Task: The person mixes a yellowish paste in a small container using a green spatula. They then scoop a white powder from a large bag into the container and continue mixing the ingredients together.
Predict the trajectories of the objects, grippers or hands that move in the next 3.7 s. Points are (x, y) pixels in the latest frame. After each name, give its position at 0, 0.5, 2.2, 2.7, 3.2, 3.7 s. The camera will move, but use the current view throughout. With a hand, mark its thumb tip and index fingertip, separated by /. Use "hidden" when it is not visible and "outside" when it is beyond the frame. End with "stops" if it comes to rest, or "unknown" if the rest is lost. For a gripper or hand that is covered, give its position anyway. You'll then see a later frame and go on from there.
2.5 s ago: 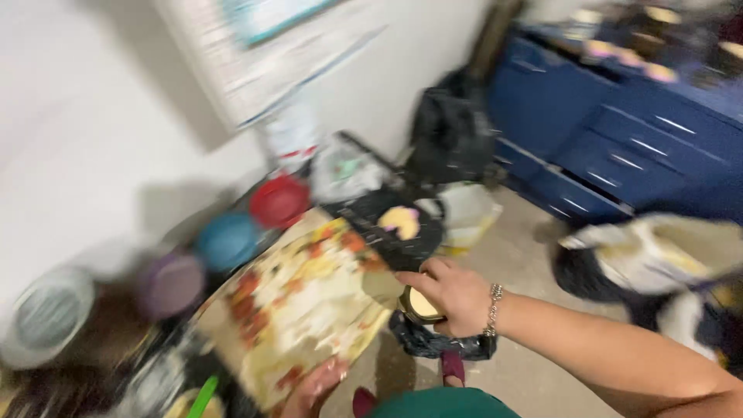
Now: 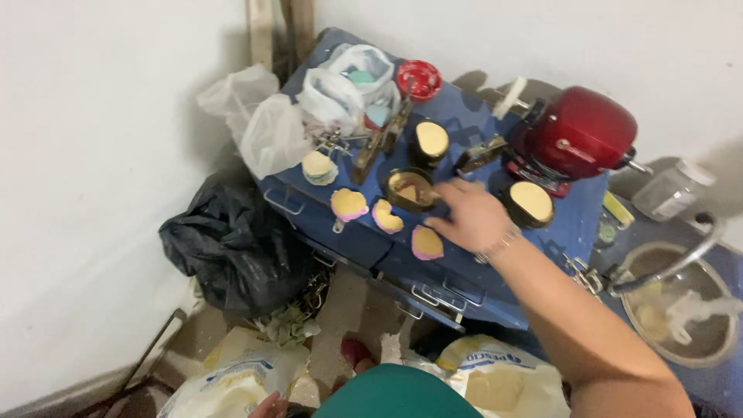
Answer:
open brass flask ring with dental cast: (410, 189) (397, 184) outside outside stops
left hand: (280, 407)/(283, 385) (275, 410)/outside unknown
right hand: (428, 222)/(432, 197) (404, 215)/(392, 155) outside outside outside outside

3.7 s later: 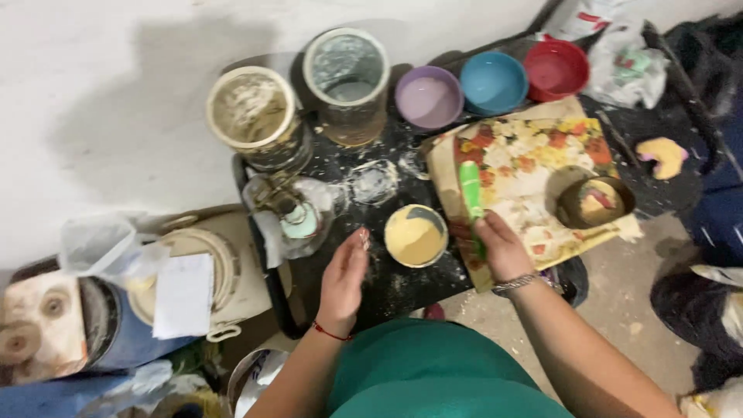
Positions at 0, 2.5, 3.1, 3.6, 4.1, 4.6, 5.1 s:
white-rimmed cylindrical canister of cream powder: (260, 118) (694, 338) outside outside outside outside outside
left hand: (359, 254)/(362, 234) (707, 397)/(734, 374) outside outside outside outside outside
right hand: (466, 220)/(468, 214) outside outside outside outside outside outside

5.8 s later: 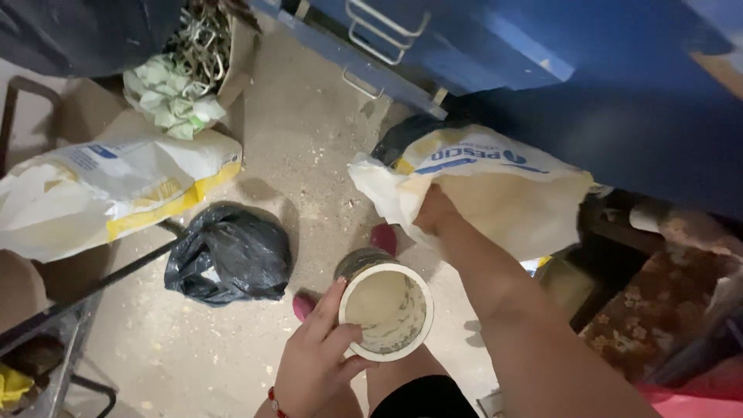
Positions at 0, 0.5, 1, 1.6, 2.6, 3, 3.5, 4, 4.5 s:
white-rimmed cylindrical canister of cream powder: (383, 308) (390, 296) (515, 295) outside (390, 322) (380, 312) (377, 317) (389, 323) (487, 278)
translucent plastic scoop cup: hidden (478, 209) (616, 305) outside hidden hidden hidden (453, 205) (570, 267)
left hand: (379, 354)/(357, 332) (368, 343)/(350, 324) (482, 345)/(473, 308) outside (373, 365)/(356, 351) (373, 353)/(352, 337) (367, 361)/(349, 345) (371, 368)/(355, 351) (454, 325)/(445, 294)
right hand: (424, 213)/(436, 181) (486, 220)/(504, 197) (580, 332)/(664, 334) outside (475, 194)/(475, 185) (481, 191)/(482, 177) (425, 218)/(447, 191) (458, 214)/(478, 205) (564, 295)/(618, 274)

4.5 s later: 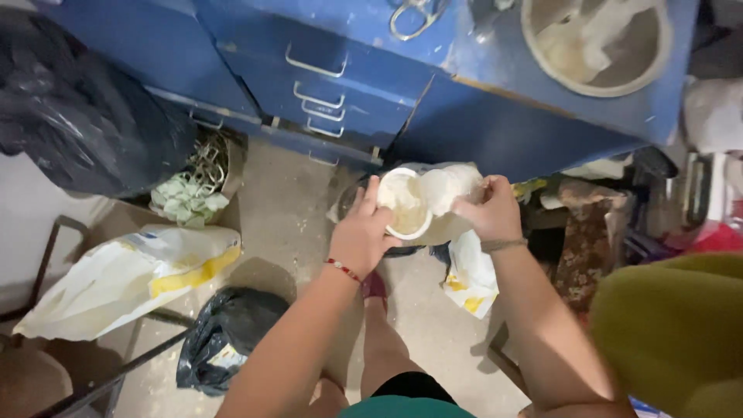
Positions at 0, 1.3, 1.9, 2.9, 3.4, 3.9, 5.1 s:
white-rimmed cylindrical canister of cream powder: (404, 204) (434, 247) (371, 295) (368, 244) (442, 219) (465, 213) (337, 238)
translucent plastic scoop cup: (450, 188) (491, 208) hidden (426, 202) (483, 206) (608, 188) hidden
left hand: (398, 245)/(384, 222) (421, 282)/(407, 258) (369, 324)/(353, 317) (365, 283)/(349, 266) (443, 279)/(421, 246) (457, 270)/(431, 243) (350, 285)/(317, 281)
right hand: (452, 203)/(480, 187) (482, 241)/(527, 241) (413, 203)/(435, 180) (434, 206)/(449, 197) (479, 249)/(507, 245) (565, 241)/(619, 260) (422, 218)/(421, 198)

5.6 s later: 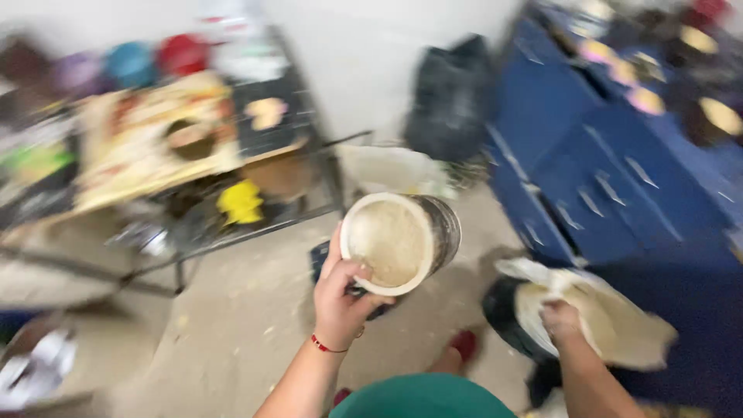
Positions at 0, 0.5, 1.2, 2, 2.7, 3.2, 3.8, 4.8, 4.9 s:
green-handled spatula: (37, 159) (37, 159) (27, 152) outside outside outside outside outside outside
white-rimmed cylindrical canister of cream powder: (397, 243) (56, 374) outside outside outside outside outside outside outside
left hand: (391, 298)/(366, 276) (84, 409)/(51, 414) outside outside outside outside outside outside outside
right hand: (541, 310)/(540, 303) (416, 290)/(417, 272) (52, 167)/(89, 158) outside (30, 148)/(39, 153) (41, 127)/(53, 132) (36, 139)/(30, 134) (27, 143)/(34, 146) (26, 141)/(34, 145)

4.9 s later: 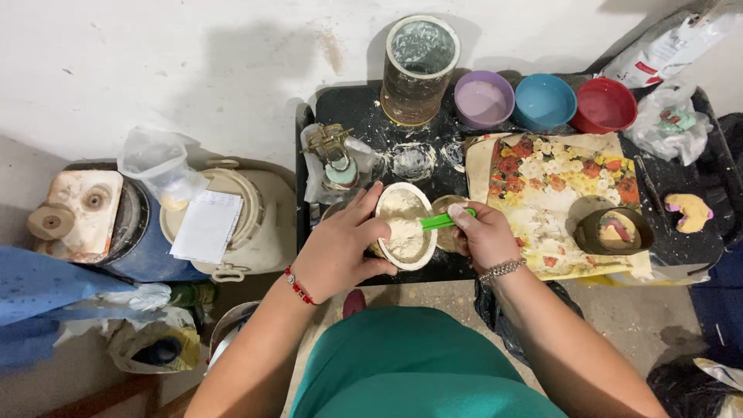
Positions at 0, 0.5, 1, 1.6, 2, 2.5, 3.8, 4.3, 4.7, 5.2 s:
green-handled spatula: (430, 223) (499, 213) (465, 215) (427, 219) (453, 210) (474, 220) (477, 226) (503, 213) (411, 230) (434, 220)
left hand: (394, 270)/(381, 237) (388, 263)/(374, 229) (393, 266)/(378, 232) (393, 270)/(377, 239) (395, 269)/(379, 236) (382, 264)/(367, 231) (385, 269)/(370, 236) (388, 273)/(373, 239) (386, 272)/(376, 243) (401, 276)/(386, 241)
right hand: (455, 209)/(452, 210) (528, 212)/(526, 213) (496, 229)/(483, 213) (448, 205)/(444, 208) (480, 198)/(476, 200) (485, 227)/(478, 216) (493, 228)/(486, 220) (522, 214)/(519, 203) (422, 220)/(416, 222) (446, 218)/(445, 208)

